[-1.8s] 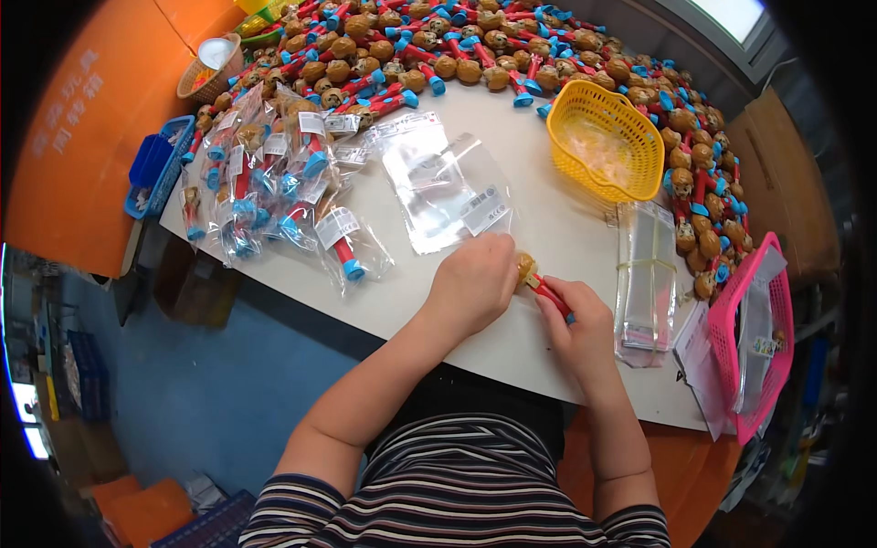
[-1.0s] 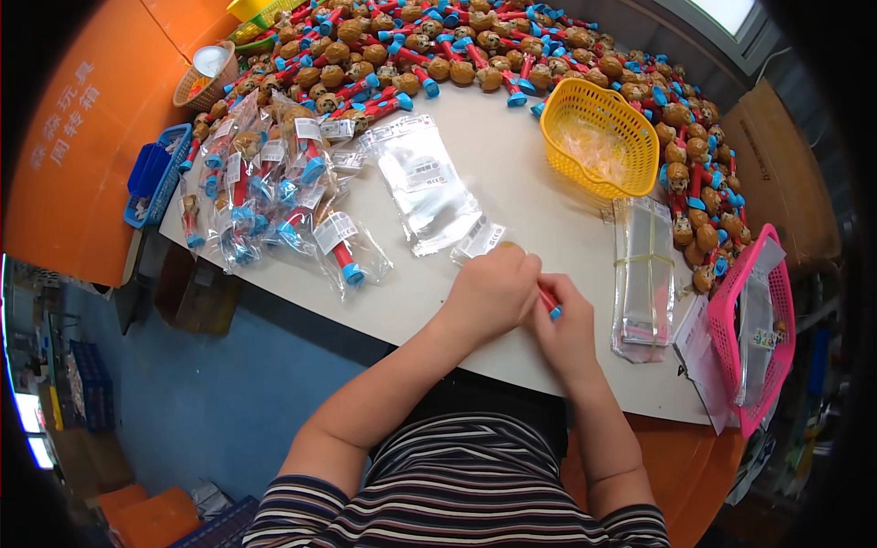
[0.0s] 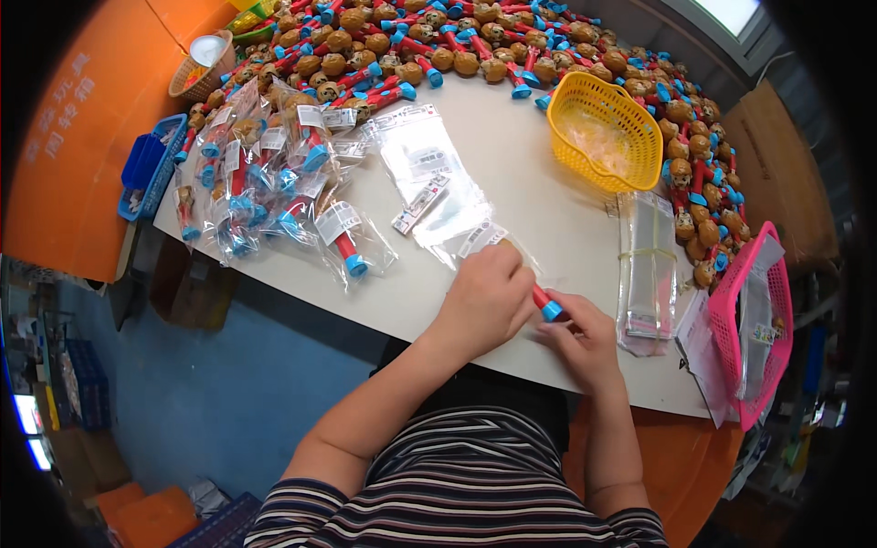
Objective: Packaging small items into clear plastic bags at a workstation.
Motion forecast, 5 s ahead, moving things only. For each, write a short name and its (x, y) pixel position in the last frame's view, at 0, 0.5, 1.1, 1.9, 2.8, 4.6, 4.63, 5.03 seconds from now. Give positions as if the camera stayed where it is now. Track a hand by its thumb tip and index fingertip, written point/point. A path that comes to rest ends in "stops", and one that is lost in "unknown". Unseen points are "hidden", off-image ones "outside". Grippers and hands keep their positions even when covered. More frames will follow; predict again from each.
red and blue toy figure with brown head: (530, 285) (514, 261) (486, 240) (523, 231) (515, 207) (482, 215) (483, 214) (467, 222)
clear plastic bag with barcode label: (473, 236) (480, 230) (471, 228) (527, 231) (515, 213) (487, 209) (487, 209) (473, 214)
left hand: (529, 293)/(521, 286) (520, 299)/(518, 288) (508, 301)/(505, 293) (510, 279)/(521, 261) (512, 225)/(451, 159) (464, 169)/(487, 156) (468, 173)/(489, 157) (468, 172)/(471, 170)
right hand: (544, 328)/(548, 295) (538, 305)/(549, 287) (515, 286)/(529, 263) (532, 290)/(533, 283) (556, 295)/(571, 289) (498, 269)/(506, 246) (497, 267)/(506, 245) (488, 275)/(494, 251)

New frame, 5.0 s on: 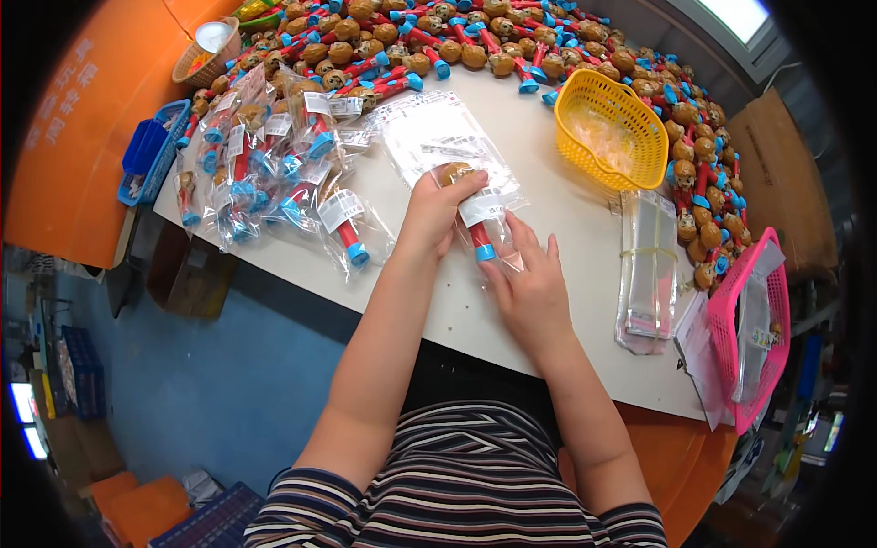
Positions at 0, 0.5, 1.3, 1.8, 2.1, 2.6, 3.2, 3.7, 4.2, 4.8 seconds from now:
red and blue toy figure with brown head: (471, 214) (477, 209) (476, 211) (475, 210) (483, 208) (502, 216) stops
clear plastic bag with barcode label: (478, 207) (482, 212) (481, 210) (480, 208) (489, 207) (497, 205) (505, 189) (504, 204) (508, 229) (508, 229)
thin adhesive backing strip: hidden hidden hidden hidden hidden (402, 244) (443, 201) (470, 175) (526, 188) (561, 184)
left hand: (474, 164)/(478, 163) (444, 177)/(422, 156) (510, 294)/(511, 286) (514, 293)/(515, 280) (511, 293)/(510, 286) (394, 238)/(398, 242) (599, 134)/(599, 125) (479, 184)/(480, 169) (511, 184)/(517, 174) (557, 184)/(560, 166)
right hand: (491, 269)/(498, 244) (529, 269)/(531, 260) (531, 267)/(532, 261) (527, 269)/(526, 260) (525, 274)/(528, 265) (531, 267)/(540, 266) (525, 277)/(530, 276) (525, 278)/(529, 272) (539, 208)/(540, 173) (571, 191)/(567, 176)

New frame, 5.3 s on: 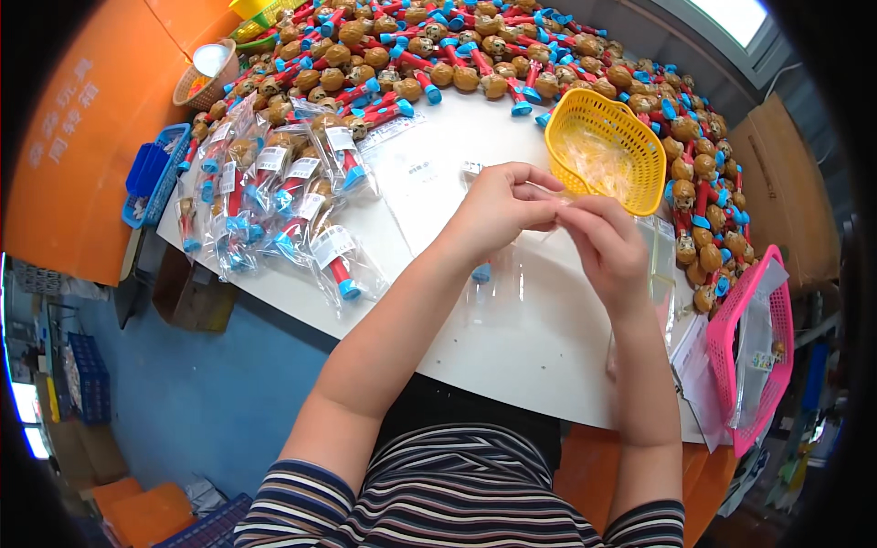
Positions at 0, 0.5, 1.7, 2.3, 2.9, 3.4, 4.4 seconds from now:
red and blue toy figure with brown head: (482, 267) (482, 267) (482, 267) (486, 258) (488, 258) (499, 251) (217, 116)
clear plastic bag with barcode label: (493, 271) (493, 271) (492, 243) (494, 247) (496, 247) (506, 240) (220, 107)
thin adhesive backing strip: (559, 208) (621, 144) hidden hidden hidden hidden hidden
left hand: (562, 205)/(558, 188) (542, 138)/(554, 141) (461, 312)/(470, 295) (467, 306)/(469, 298) (476, 294)/(465, 290) (486, 278)/(474, 271) (228, 137)/(212, 126)
right hand: (564, 224)/(564, 204) (623, 142)/(623, 133) (535, 308)/(532, 298) (539, 301)/(542, 298) (527, 292)/(533, 296) (535, 275)/(531, 282) (510, 302)/(504, 303)

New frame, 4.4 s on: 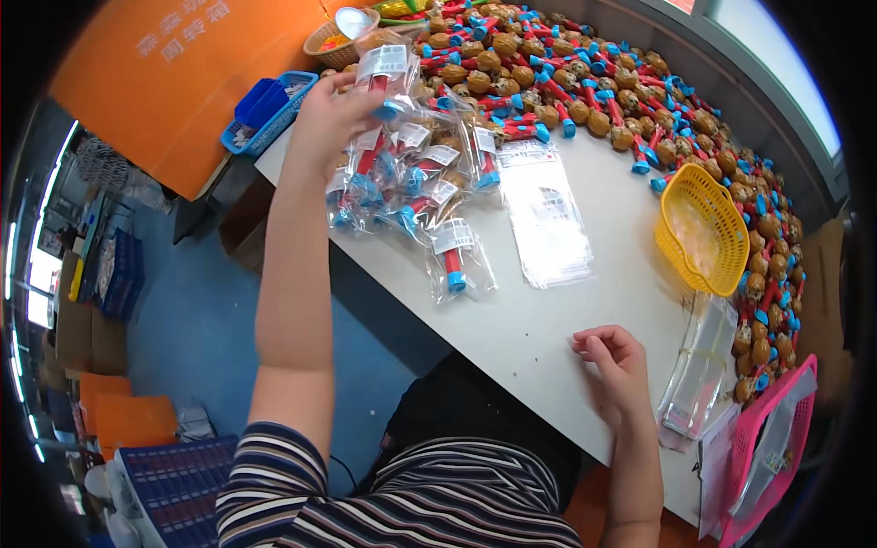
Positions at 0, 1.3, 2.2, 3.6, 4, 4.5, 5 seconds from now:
red and blue toy figure with brown head: (380, 75) (423, 95) stops
clear plastic bag with barcode label: (382, 68) (427, 94) stops
red and blue toy figure with brown head: hidden hidden (639, 149) (632, 335) (630, 324) (640, 325) (613, 345)
clear plastic bag with barcode label: (545, 216) (555, 241) (552, 246) (574, 229) (563, 255) (606, 256) (578, 273)
left hand: (385, 99)/(365, 83) (570, 300)/(573, 294) (571, 314)/(571, 311) (609, 305)/(609, 298) (607, 304)/(611, 298) (620, 320)/(626, 318) (609, 342)/(616, 337)
right hand: (592, 339)/(585, 337) (592, 281)/(586, 294) (629, 161)/(643, 167) (628, 354)/(630, 344) (634, 345)/(621, 339) (644, 347)/(631, 336) (614, 363)/(616, 346)

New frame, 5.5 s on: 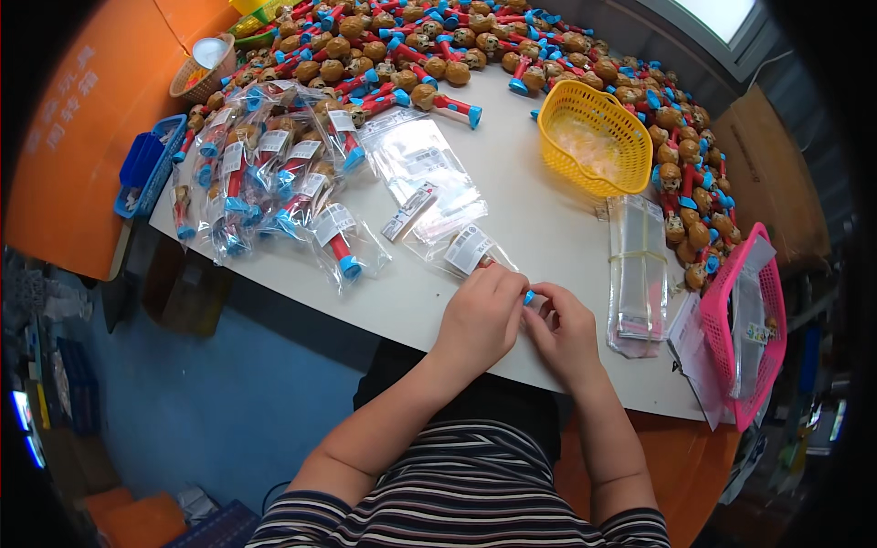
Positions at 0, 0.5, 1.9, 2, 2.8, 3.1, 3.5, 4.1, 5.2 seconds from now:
red and blue toy figure with brown head: (502, 271) (478, 251) (470, 246) (471, 245) (484, 241) (484, 241) (484, 241) (484, 241) (472, 258)
clear plastic bag with barcode label: (459, 244) (462, 242) (471, 243) (473, 242) (482, 230) (448, 199) (481, 247) (476, 235) (471, 253)
left hand: (520, 298)/(521, 288) (517, 307)/(520, 295) (521, 323)/(519, 311) (521, 322)/(520, 312) (415, 181)/(422, 187) (610, 140)/(602, 140) (516, 231)/(514, 215) (482, 315)/(497, 297) (462, 319)/(453, 318)
right hand: (525, 314)/(536, 291) (519, 300)/(525, 267) (525, 299)/(518, 305) (524, 299)/(518, 306) (535, 279)/(531, 286) (521, 289)/(516, 296) (537, 296)/(530, 291) (529, 296)/(525, 288) (519, 294)/(519, 302)

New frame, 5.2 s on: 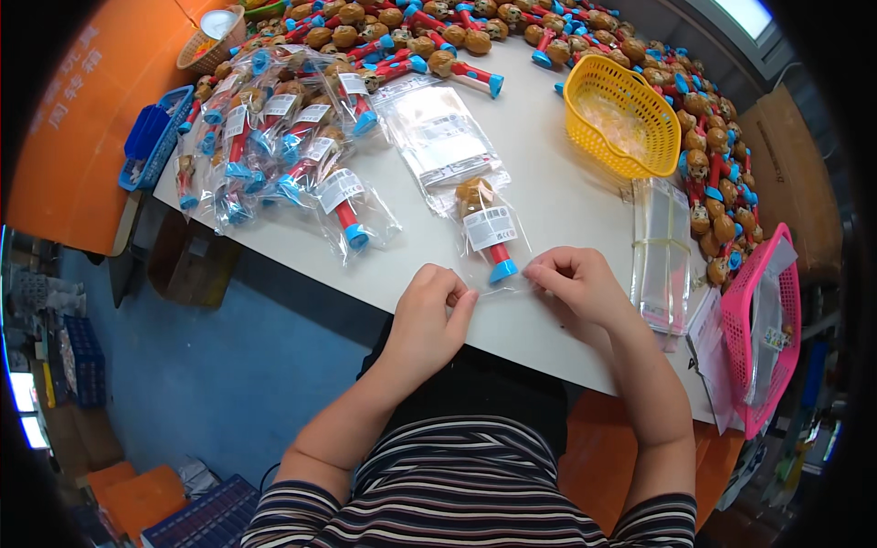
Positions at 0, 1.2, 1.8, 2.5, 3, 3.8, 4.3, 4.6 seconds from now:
red and blue toy figure with brown head: (488, 230) hidden (339, 135) stops
clear plastic bag with barcode label: (486, 226) (335, 129) stops
red and blue toy figure with brown head: (466, 71) (466, 71) (466, 71) (466, 71) (466, 71) (501, 70) (577, 215) (570, 241)
clear plastic bag with barcode label: (438, 141) (438, 141) (460, 143) (469, 153) (464, 150) (467, 170) (459, 156) (456, 152)
left hand: (474, 297)/(465, 296) (364, 149)/(358, 125) (482, 193)/(476, 191) (502, 204)/(495, 190) (494, 201)/(488, 199) (491, 218)/(492, 216) (521, 205)/(516, 195) (513, 200)/(512, 195)
right hand: (536, 274)/(536, 283) (511, 189)/(517, 177) (525, 177)/(525, 200) (500, 169)/(517, 185) (505, 174)/(507, 195) (526, 95)/(526, 95) (594, 245)/(586, 239) (594, 260)/(576, 264)

